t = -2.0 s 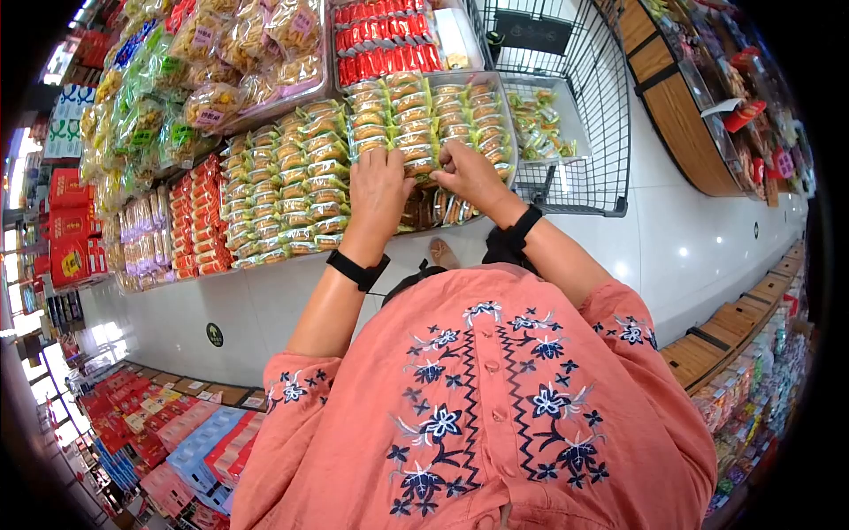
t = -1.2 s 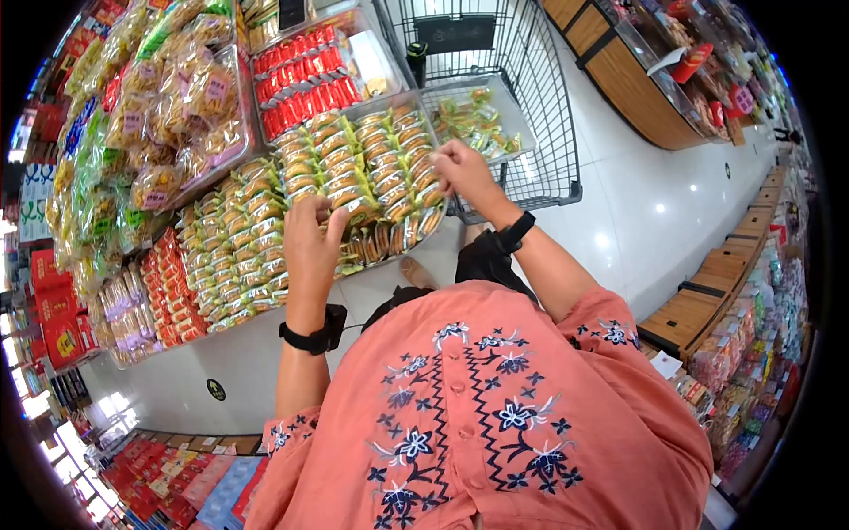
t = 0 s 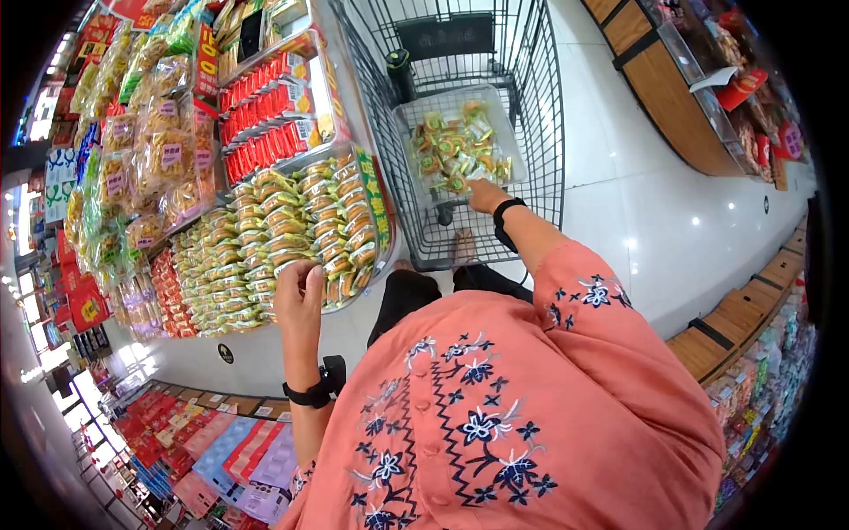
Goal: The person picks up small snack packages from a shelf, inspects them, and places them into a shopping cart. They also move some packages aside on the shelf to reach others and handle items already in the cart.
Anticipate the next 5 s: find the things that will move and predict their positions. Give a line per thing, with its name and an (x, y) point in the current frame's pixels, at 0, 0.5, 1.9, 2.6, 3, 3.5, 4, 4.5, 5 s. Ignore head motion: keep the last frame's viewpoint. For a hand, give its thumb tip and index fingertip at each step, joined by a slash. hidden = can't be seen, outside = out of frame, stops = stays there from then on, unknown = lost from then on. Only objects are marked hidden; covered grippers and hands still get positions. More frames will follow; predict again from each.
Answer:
small green-wrapped round cake: hidden hidden (470, 147) (337, 261) (288, 313) (277, 298) (287, 287) stops
left hand: (316, 269)/(313, 269) (338, 259)/(334, 256) (386, 230)/(382, 225) (308, 262)/(316, 238) (273, 317)/(283, 292) (273, 311)/(268, 287) (283, 298)/(272, 287) stops
right hand: (471, 200)/(471, 187) (487, 227)/(488, 226) (471, 144)/(472, 149) (339, 255)/(345, 233) (281, 308)/(293, 286) (278, 310)/(284, 286) (297, 297)/(303, 276) (302, 283)/(309, 273) (310, 288)/(316, 275)

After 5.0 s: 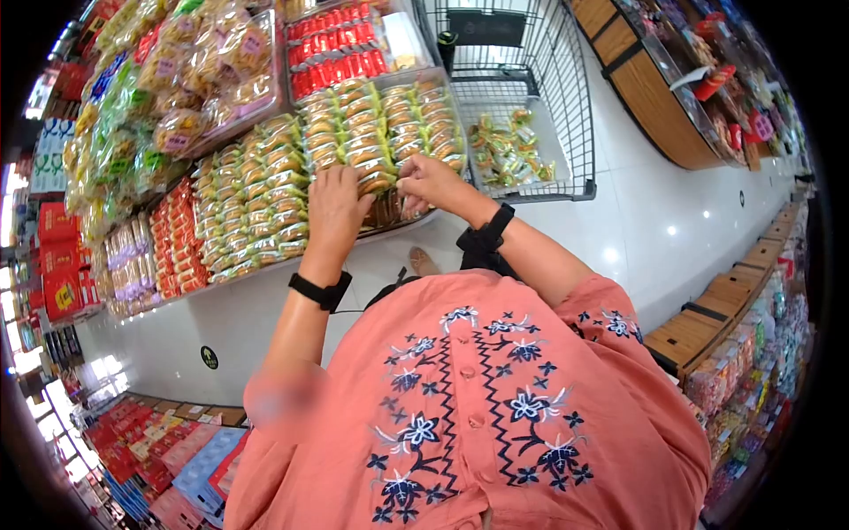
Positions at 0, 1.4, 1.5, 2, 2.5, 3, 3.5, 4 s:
small green-wrapped round cake: hidden (517, 114) (518, 112) (518, 114) (517, 91) (432, 170) (377, 194) (370, 205)
left hand: (369, 198)/(359, 174) (484, 135)/(475, 127) (483, 135)/(474, 128) (480, 132)/(476, 125) (457, 119)/(453, 117) (411, 158)/(411, 146) (346, 188)/(335, 167) (353, 208)/(342, 186)
right hand: (401, 184)/(402, 177) (523, 117)/(520, 110) (524, 117)/(522, 110) (523, 116)/(523, 111) (526, 78)/(511, 87) (437, 148)/(421, 147) (395, 201)/(390, 180) (390, 207)/(386, 189)

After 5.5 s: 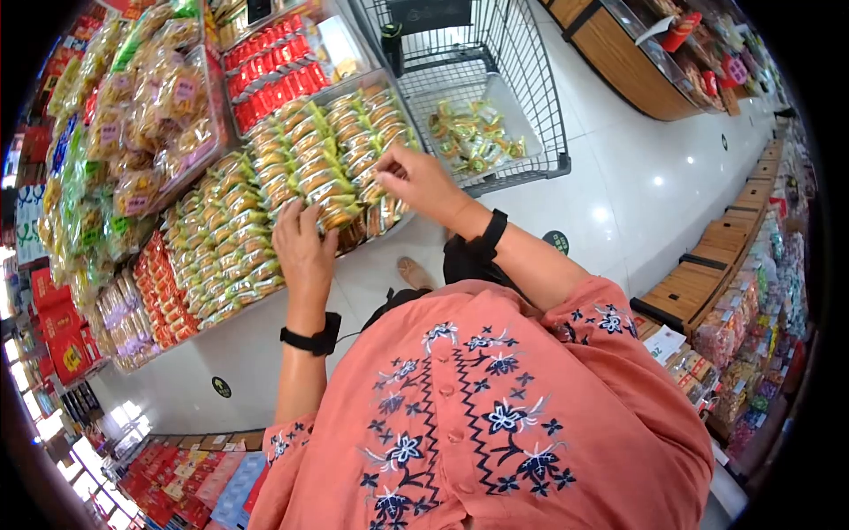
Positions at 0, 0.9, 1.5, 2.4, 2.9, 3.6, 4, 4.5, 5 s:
small green-wrapped round cake: hidden (484, 104) (483, 100) (389, 161) (338, 244) (339, 235) stops
left hand: (329, 232)/(314, 205) (344, 234)/(319, 188) (347, 236)/(317, 191) (290, 223)/(268, 200) (303, 250)/(279, 229) (331, 249)/(316, 211) stops
right hand: (379, 179)/(383, 169) (487, 116)/(489, 103) (480, 101)/(481, 104) (404, 168)/(385, 158) (356, 248)/(340, 229) (352, 239)/(343, 215) (353, 235)/(348, 213) (354, 235)/(350, 213) (359, 240)/(353, 217)

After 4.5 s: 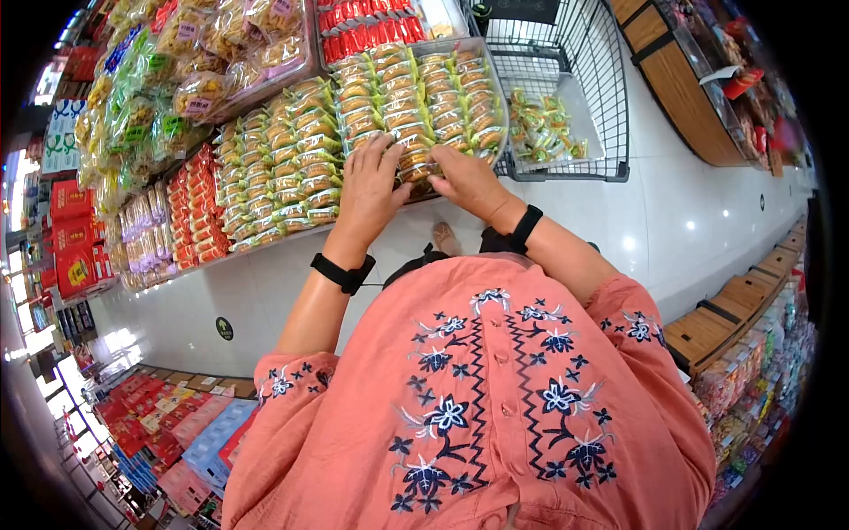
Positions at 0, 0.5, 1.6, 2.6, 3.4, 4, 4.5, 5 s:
small green-wrapped round cake: hidden hidden (552, 118) (562, 67) (474, 140) (444, 183) (437, 187) (425, 187)
left hand: (405, 186)/(401, 146) (409, 189)/(403, 147) (549, 152)/(544, 141) (544, 66)/(524, 63) (424, 178)/(406, 124) (406, 182)/(401, 156) (408, 184)/(407, 157) (399, 174)/(400, 156)
right hand: (431, 180)/(432, 157) (436, 186)/(436, 161) (555, 115)/(550, 115) (596, 78)/(579, 79) (492, 142)/(481, 126) (463, 190)/(451, 170) (454, 193)/(446, 173) (439, 194)/(432, 175)

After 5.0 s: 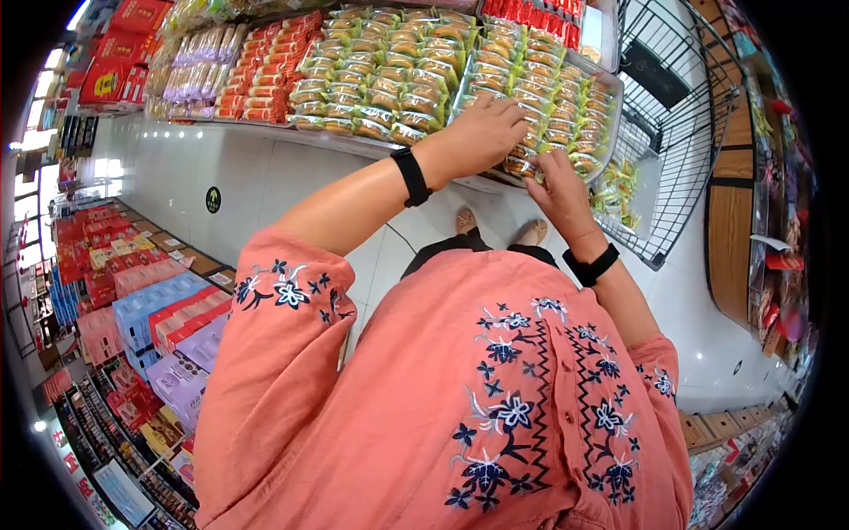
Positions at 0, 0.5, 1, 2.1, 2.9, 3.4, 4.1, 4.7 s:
left hand: (506, 143)/(519, 128) (508, 165)/(518, 136) (506, 164)/(511, 151) (511, 48)/(521, 58) (537, 34)/(529, 30) (505, 21)/(515, 29) (582, 103)/(576, 110) (615, 131)/(611, 118)
right hand: (528, 181)/(534, 162) (527, 184)/(535, 165) (529, 180)/(539, 165) (514, 150)/(520, 138) (474, 155)/(482, 117) (541, 101)/(554, 98) (637, 218)/(635, 214) (633, 182)/(629, 188)

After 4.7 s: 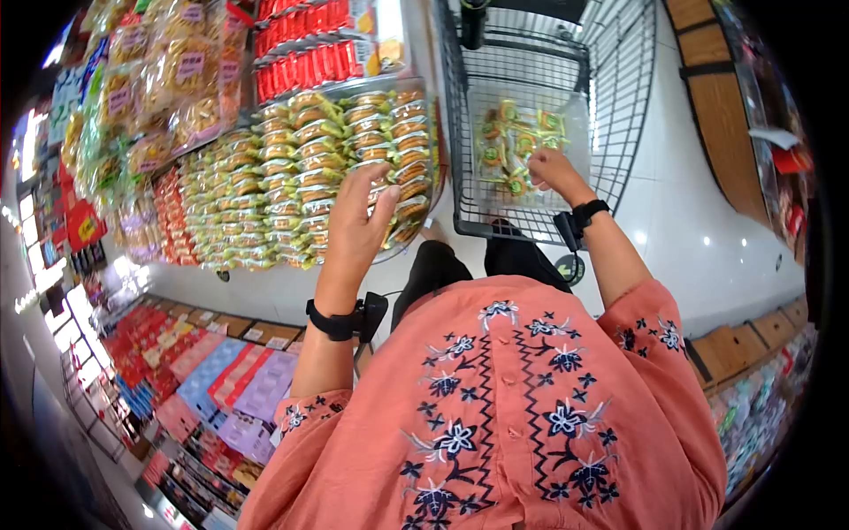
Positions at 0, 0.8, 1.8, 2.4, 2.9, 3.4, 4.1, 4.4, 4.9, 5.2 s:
small green-wrapped round cake: hidden (519, 179) (509, 158) (453, 157) (388, 168) (362, 112) (341, 98) (342, 97) (342, 100) (346, 103)
left hand: (391, 191)/(387, 170) (412, 168)/(409, 149) (433, 166)/(436, 154) (431, 155)/(431, 138) (365, 161)/(377, 148) (309, 124)/(305, 107) (287, 143)/(285, 126) (295, 142)/(292, 126) (295, 150)/(295, 132) (310, 162)/(309, 143)
right hand: (529, 162)/(530, 166) (523, 176)/(527, 178) (520, 158)/(516, 153) (474, 157)/(470, 147) (405, 154)/(409, 145) (372, 118)/(378, 97) (360, 104)/(353, 83) (361, 108)/(354, 86) (358, 107)/(356, 86) (368, 107)/(374, 84)

